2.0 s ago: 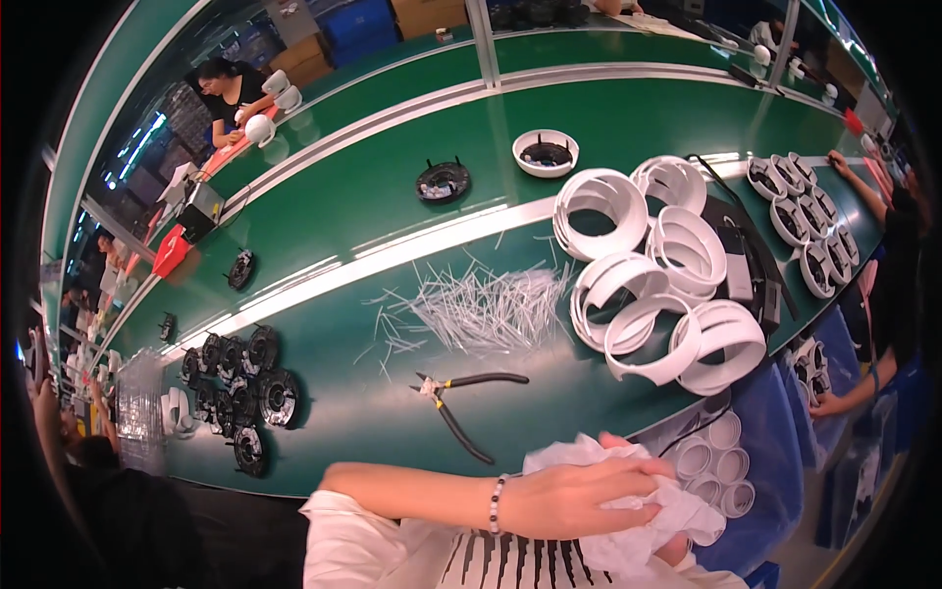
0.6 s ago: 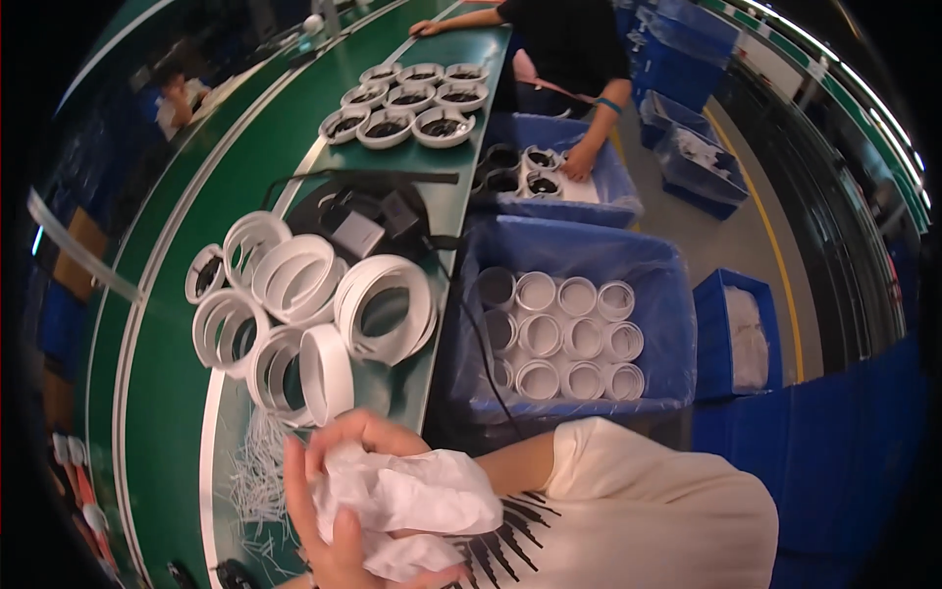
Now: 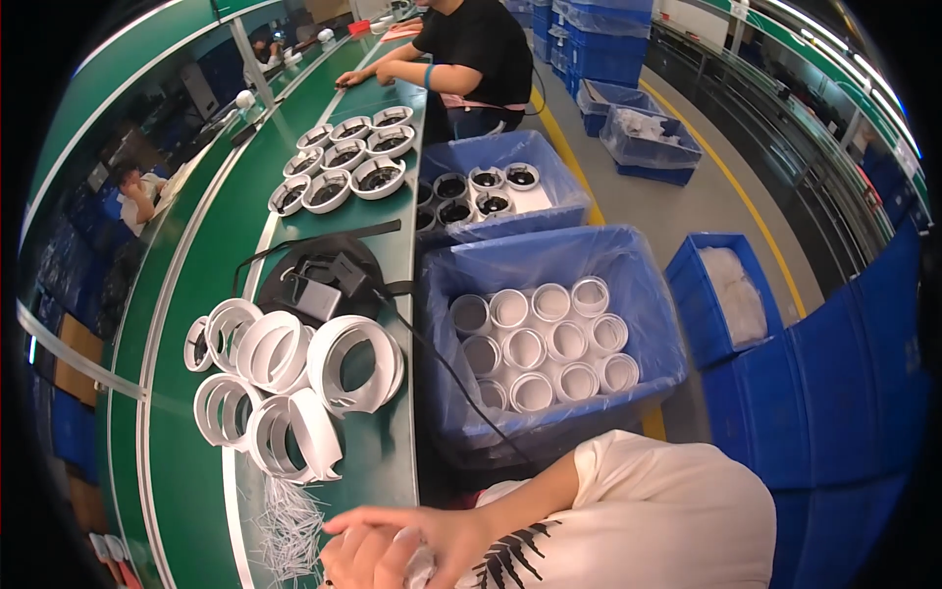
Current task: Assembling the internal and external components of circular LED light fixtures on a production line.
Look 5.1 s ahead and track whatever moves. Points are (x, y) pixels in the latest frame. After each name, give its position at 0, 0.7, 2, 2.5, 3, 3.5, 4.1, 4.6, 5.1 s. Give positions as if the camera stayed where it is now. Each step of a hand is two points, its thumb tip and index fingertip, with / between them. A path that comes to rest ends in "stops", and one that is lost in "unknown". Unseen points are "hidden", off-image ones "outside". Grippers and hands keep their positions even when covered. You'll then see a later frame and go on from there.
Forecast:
white cloth: (417, 562) (775, 274) (591, 137) hidden hidden hidden hidden hidden hidden
black disc with circuit board: outside outside outside outside outside (213, 543) (213, 588) outside outside
white plastic ring: (312, 434) (312, 434) (312, 434) (312, 434) (314, 439) (361, 588) (358, 588) (254, 577) outside
left hand: (427, 549)/(414, 516) (400, 526)/(296, 487) outside outside outside/(184, 581) (214, 552)/(205, 557) (203, 576)/(195, 569) outside/(238, 581) outside/(241, 582)
right hand: outside/(321, 528) (796, 332)/(794, 288) outside outside (327, 387)/(302, 393) (340, 559)/(325, 563) outside/(322, 585) outside/(219, 545) outside/(223, 561)

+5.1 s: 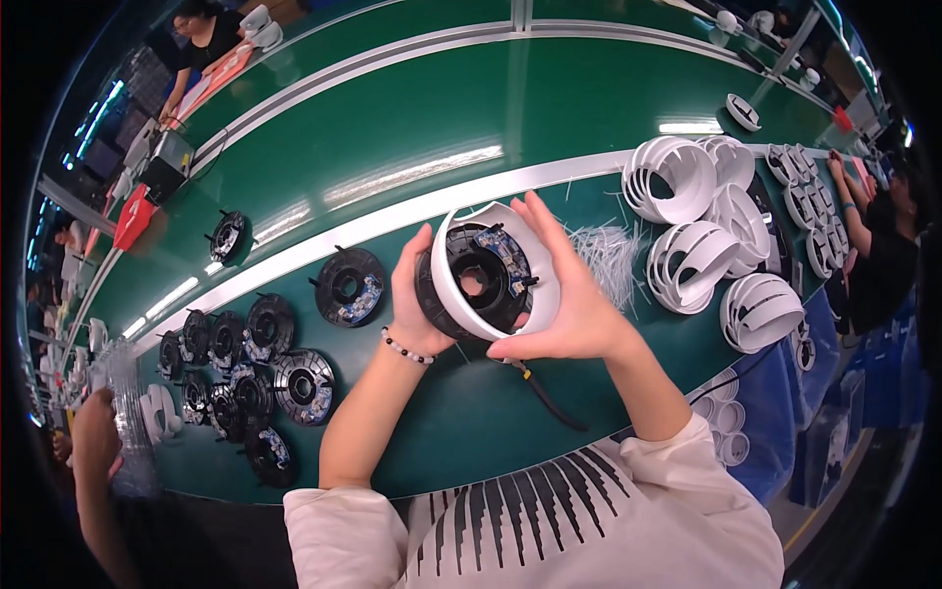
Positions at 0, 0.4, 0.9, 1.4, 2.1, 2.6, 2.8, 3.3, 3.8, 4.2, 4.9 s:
black disc with circuit board: (473, 280) (476, 276) (479, 277) (463, 270) (485, 306) (502, 291) (522, 288) (570, 215) (498, 92) (493, 97) (493, 97)
black disc with circuit board: (230, 237) (230, 237) (230, 237) (230, 237) (230, 237) (230, 237) (230, 237) (230, 237) (230, 237) (362, 166) (417, 226)
white plastic ring: (496, 274) (476, 279) (480, 274) (465, 283) (483, 284) (506, 247) (529, 237) (587, 229) (498, 90) (493, 98) (493, 98)
white plastic ring: (696, 264) (696, 264) (696, 264) (696, 264) (696, 264) (696, 264) (696, 264) (696, 264) (696, 264) (741, 285) (560, 372)
left hand: (419, 224)/(487, 221) (383, 226)/(483, 216) (420, 250)/(468, 226) (405, 222)/(456, 214) (494, 321)/(454, 254) (472, 261)/(452, 226) (466, 237)/(462, 231) (462, 186)/(494, 204) (451, 147)/(446, 121) (350, 160)/(344, 140) (391, 220)/(393, 203)
right hand: (490, 352)/(531, 195) (484, 349)/(498, 206) (467, 335)/(511, 208) (499, 298)/(494, 268) (525, 320)/(521, 265) (517, 286)/(520, 229) (530, 252)/(515, 226) (613, 234)/(562, 224) (720, 277)/(743, 238) (778, 276)/(776, 250) (560, 424)/(560, 318)

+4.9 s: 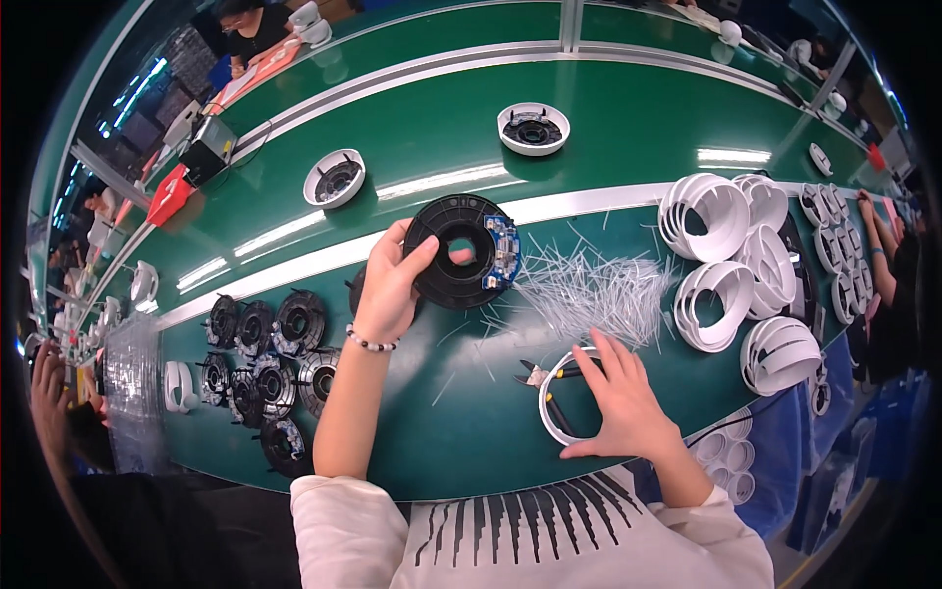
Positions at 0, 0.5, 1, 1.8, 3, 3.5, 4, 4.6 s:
black disc with circuit board: (361, 293) (361, 293) (361, 293) (361, 293) (361, 293) (361, 293) (385, 296) (446, 301)
black disc with circuit board: (461, 250) (547, 333) (498, 387) (477, 382) (382, 178) (393, 176) stops
white plastic ring: (580, 398) (564, 330) (500, 388) (473, 380) (381, 175) (393, 175) stops
white plastic ring: (715, 303) (715, 303) (715, 303) (715, 303) (715, 303) (717, 298) (735, 291) (578, 407)
left hand: (433, 238)/(436, 220) (496, 324)/(529, 302) (455, 352)/(503, 341) (427, 387)/(469, 345) (344, 177)/(369, 179) (327, 181)/(310, 189) (384, 282)/(389, 247) (412, 278)/(413, 266)
right hand: (574, 448)/(586, 346) (536, 385)/(609, 280) (492, 446)/(524, 332) (462, 431)/(507, 329) (716, 316)/(731, 306) (695, 281)/(710, 299) (773, 265)/(772, 253) (583, 418)/(609, 335)

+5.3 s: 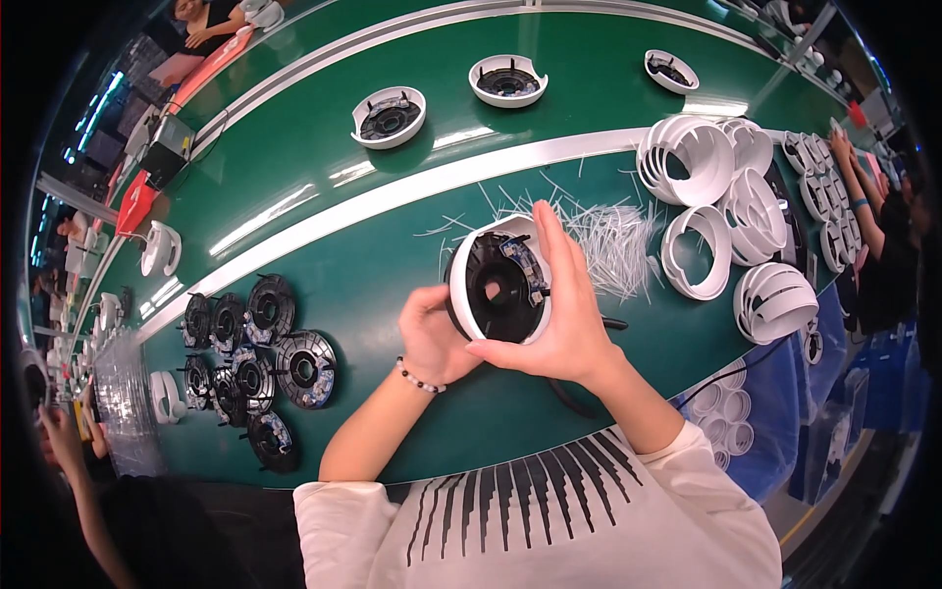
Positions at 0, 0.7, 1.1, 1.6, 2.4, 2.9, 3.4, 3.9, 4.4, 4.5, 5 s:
black disc with circuit board: (493, 287) (478, 289) (452, 314) (416, 311) (444, 288) (455, 298) (436, 252) (377, 104) (363, 131) stops
black disc with circuit board: (269, 308) (269, 308) (269, 308) (269, 308) (269, 308) (269, 308) (269, 308) (269, 308) (269, 308) (269, 308) (263, 273)
white plastic ring: (500, 283) (476, 290) (462, 305) (436, 299) (447, 260) (447, 261) (470, 248) (375, 103) (365, 132) stops
white plastic ring: (696, 252) (696, 252) (696, 252) (696, 252) (696, 252) (696, 252) (696, 252) (696, 252) (694, 246) (696, 246) (614, 338)
left hand: (441, 278)/(499, 258) (393, 255)/(485, 225) (432, 261)/(497, 238) (442, 277)/(468, 209) (387, 244)/(442, 233) (409, 275)/(396, 250) (363, 219)/(424, 206) (426, 120)/(414, 108) (371, 184)/(350, 162) (291, 234)/(280, 210) (256, 266)/(251, 253)
right hand: (478, 344)/(550, 203) (451, 349)/(531, 223) (475, 357)/(493, 219) (445, 325)/(494, 207) (482, 289)/(483, 238) (489, 301)/(490, 217) (492, 281)/(488, 229) (707, 306)/(721, 282) (691, 286)/(698, 279) (692, 281)/(702, 279) (619, 399)/(627, 396)

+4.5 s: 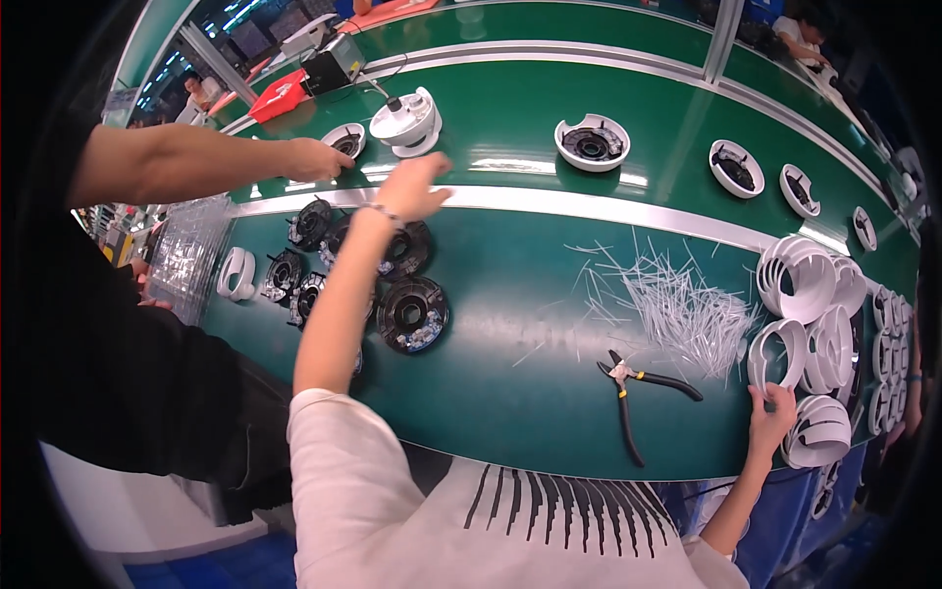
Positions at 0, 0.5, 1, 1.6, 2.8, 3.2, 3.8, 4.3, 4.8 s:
black disc with circuit board: (406, 247) (411, 213) (493, 271) (525, 269) (570, 320) (563, 334) (562, 341) (562, 337) (568, 330)
white plastic ring: (777, 358) (704, 399) (607, 412) (560, 409) (592, 324) (561, 337) (565, 342) (558, 337) (563, 329)
left hand: (449, 192)/(446, 167) (399, 204)/(398, 190) (469, 278)/(465, 247) (498, 277)/(494, 253) (492, 288)/(573, 297) (500, 289)/(562, 291) (512, 285)/(571, 292) (489, 281)/(571, 288) (525, 329)/(566, 290)
right hand: (760, 389)/(769, 390) (679, 457)/(685, 456) (599, 469)/(607, 383) (550, 457)/(589, 363) (566, 383)/(654, 282) (542, 398)/(619, 282) (552, 407)/(599, 286) (544, 399)/(594, 281) (529, 378)/(630, 286)

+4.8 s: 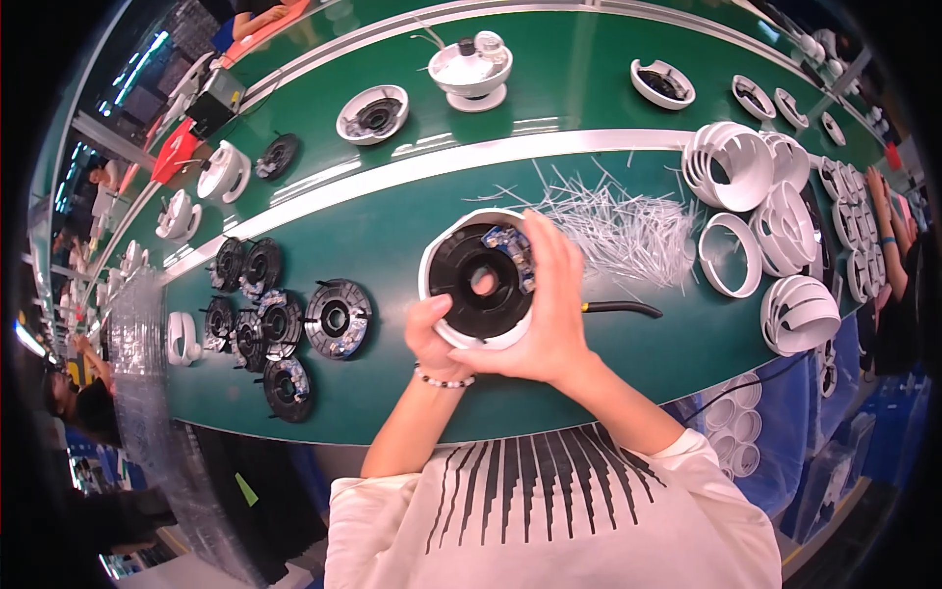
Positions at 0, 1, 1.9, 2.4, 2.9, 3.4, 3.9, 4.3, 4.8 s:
black and yellow cutting pliers: (601, 311) (601, 311) (601, 311) (601, 311) (586, 331) (706, 95) (640, 39) (651, 47) (668, 12)
black disc with circuit board: (483, 281) (501, 307) (508, 304) (477, 312) (435, 217) (452, 206) stops
black disc with circuit board: (277, 155) (277, 155) (277, 155) (277, 155) (277, 155) (277, 155) (277, 155) (277, 155) (438, 77)
white plastic ring: (478, 281) (489, 289) (504, 273) (485, 282) (434, 218) (450, 204) stops
left hand: (441, 293)/(476, 242) (463, 262)/(498, 269) (452, 271)/(502, 271) (438, 279)/(493, 283) (396, 208)/(401, 185) (549, 44)/(548, 41) (599, 60)/(596, 58) (599, 51)/(598, 51) (459, 118)/(461, 79)
right hand: (465, 342)/(536, 217) (498, 318)/(486, 266) (539, 305)/(550, 246) (496, 308)/(517, 265) (589, 404)/(598, 316) (739, 124)/(732, 84) (662, 42)/(649, 29) (675, 53)/(666, 46) (710, 25)/outside

